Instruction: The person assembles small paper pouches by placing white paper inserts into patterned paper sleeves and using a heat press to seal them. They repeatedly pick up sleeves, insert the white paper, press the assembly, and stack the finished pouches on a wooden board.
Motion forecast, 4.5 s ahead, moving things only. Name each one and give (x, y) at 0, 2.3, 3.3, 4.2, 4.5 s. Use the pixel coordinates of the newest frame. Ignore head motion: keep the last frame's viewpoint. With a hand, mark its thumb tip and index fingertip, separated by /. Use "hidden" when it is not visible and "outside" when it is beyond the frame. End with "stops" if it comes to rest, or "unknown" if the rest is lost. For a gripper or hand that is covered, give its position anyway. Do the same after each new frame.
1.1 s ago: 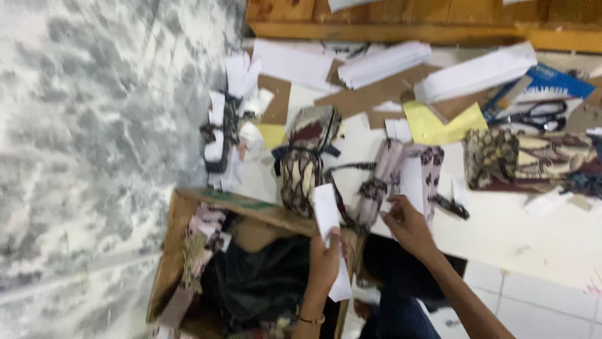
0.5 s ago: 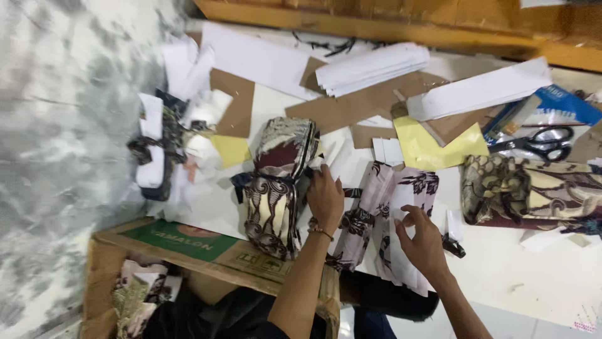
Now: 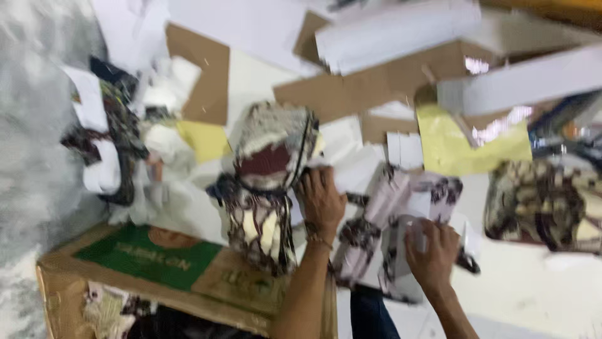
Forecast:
stack of white paper inserts: (303, 205) hidden outside outside outside
left hand: (341, 189)/(329, 169) outside outside outside outside

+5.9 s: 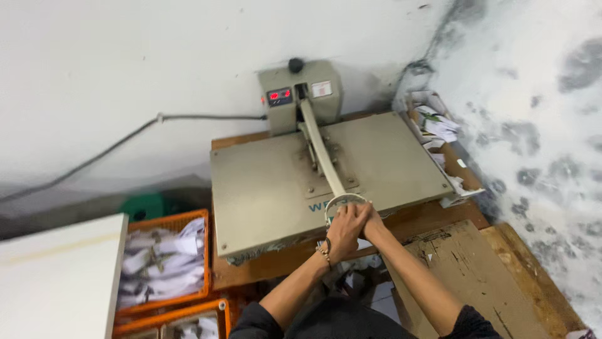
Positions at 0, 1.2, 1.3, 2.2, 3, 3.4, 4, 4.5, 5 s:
heat press lid with green-grip handle: (327, 181) (326, 175) (325, 177) (331, 172) (330, 152) stops
cardboard sheet with rows of pink and white pieces: hidden hidden hidden hidden hidden (333, 200) (344, 202) (342, 205) (348, 233)
left hand: (358, 240)/(368, 203) (352, 237)/(349, 194) (348, 229)/(350, 196) (350, 175)/(354, 154) (360, 127)/(370, 95) (301, 234)/(292, 231) (239, 221)/(230, 228) (251, 243)/(255, 241) (337, 333)/(335, 324)
right hand: (354, 220)/(353, 214) (345, 213)/(345, 208) (346, 215)/(346, 211) (356, 182)/(360, 179) (366, 122)/(378, 116) unknown

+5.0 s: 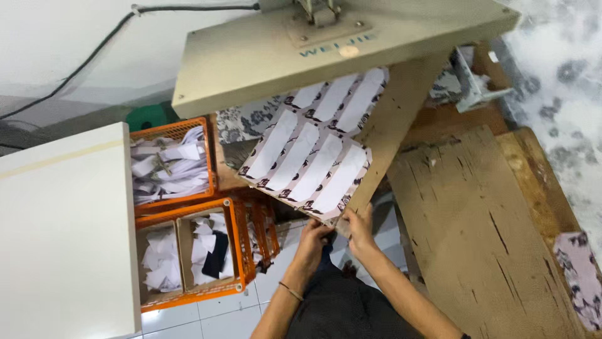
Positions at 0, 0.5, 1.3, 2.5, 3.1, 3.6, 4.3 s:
heat press lid with green-grip handle: (334, 42) (334, 42) (334, 42) (334, 42) (329, 43) (326, 76) (330, 72)
cardboard sheet with rows of pink and white pieces: (343, 137) (362, 160) (310, 142) (334, 107) (331, 105) hidden hidden
left hand: (327, 227)/(325, 221) (288, 173)/(296, 175) (333, 166)/(337, 163) (324, 116)/(325, 122) (308, 126)/(310, 131) (338, 114)/(325, 106) (379, 110)/(362, 97)
right hand: (346, 211)/(356, 198) (424, 231)/(430, 205) (475, 93)/(473, 97) (487, 10)/(488, 12) outside (331, 107)/(339, 98) (325, 107)/(326, 114)

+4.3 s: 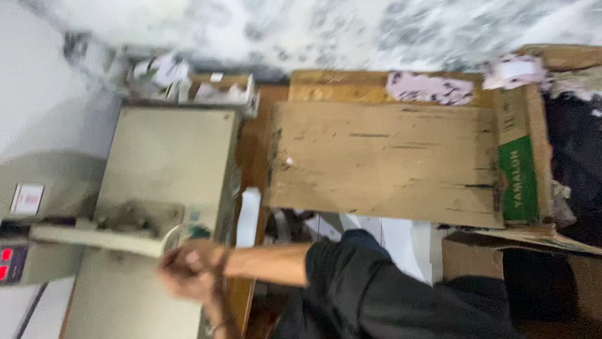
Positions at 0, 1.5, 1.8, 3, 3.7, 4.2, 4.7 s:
pink floral sleeve: (429, 89) (429, 89) (429, 89) (429, 89) (429, 89) (370, 85) (371, 87)
left hand: (191, 252)/(175, 251) (291, 226)/(276, 219) (311, 186)/(296, 175) (290, 161)/(279, 161) (296, 149)/(273, 146) (295, 148)/(273, 146) (315, 124)/(291, 118)
right hand: (178, 271)/(188, 269) (339, 224)/(335, 210) (440, 201)/(454, 180) (421, 180)/(438, 167) (360, 100)/(376, 81) (336, 93)/(340, 80) (344, 87)/(345, 87)

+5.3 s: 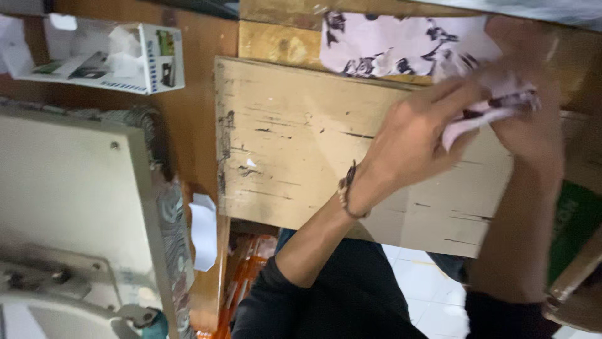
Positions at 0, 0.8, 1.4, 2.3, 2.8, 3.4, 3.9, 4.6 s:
pink floral sleeve: (484, 99) (291, 94) stops
thin bunch of white paper inserts: hidden hidden hidden (197, 219) (227, 308) outside outside outside
left hand: (454, 125)/(462, 92) (237, 95)/(223, 89) (235, 91)/(217, 82) (210, 223)/(180, 218) (251, 296)/(227, 298) outside outside outside
right hand: (469, 83)/(477, 55) (368, 101)/(368, 102) (335, 119)/(334, 97) (353, 174)/(354, 159) (280, 302)/(275, 278) outside outside outside

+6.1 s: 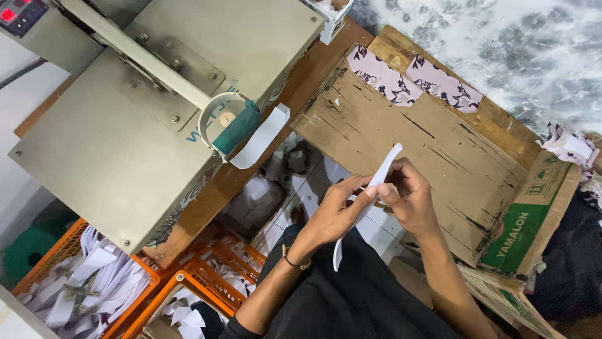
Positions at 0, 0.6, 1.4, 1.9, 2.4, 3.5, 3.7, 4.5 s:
thin bunch of white paper inserts: (365, 200) (377, 204) (372, 212) (369, 211) (341, 178) (336, 149) (332, 155) (318, 158)
left hand: (374, 191)/(379, 179) (379, 192)/(384, 183) (365, 191)/(361, 185) (299, 152)/(312, 164) (327, 157)/(346, 160) (336, 131)/(332, 116) (327, 123)/(334, 103) (299, 112)/(311, 128)
right hand: (381, 183)/(383, 175) (390, 189)/(392, 179) (381, 193)/(384, 195) (453, 199)/(432, 196) (419, 187)/(423, 177) (349, 192)/(336, 194) (352, 197)/(340, 201) (339, 194)/(334, 203)

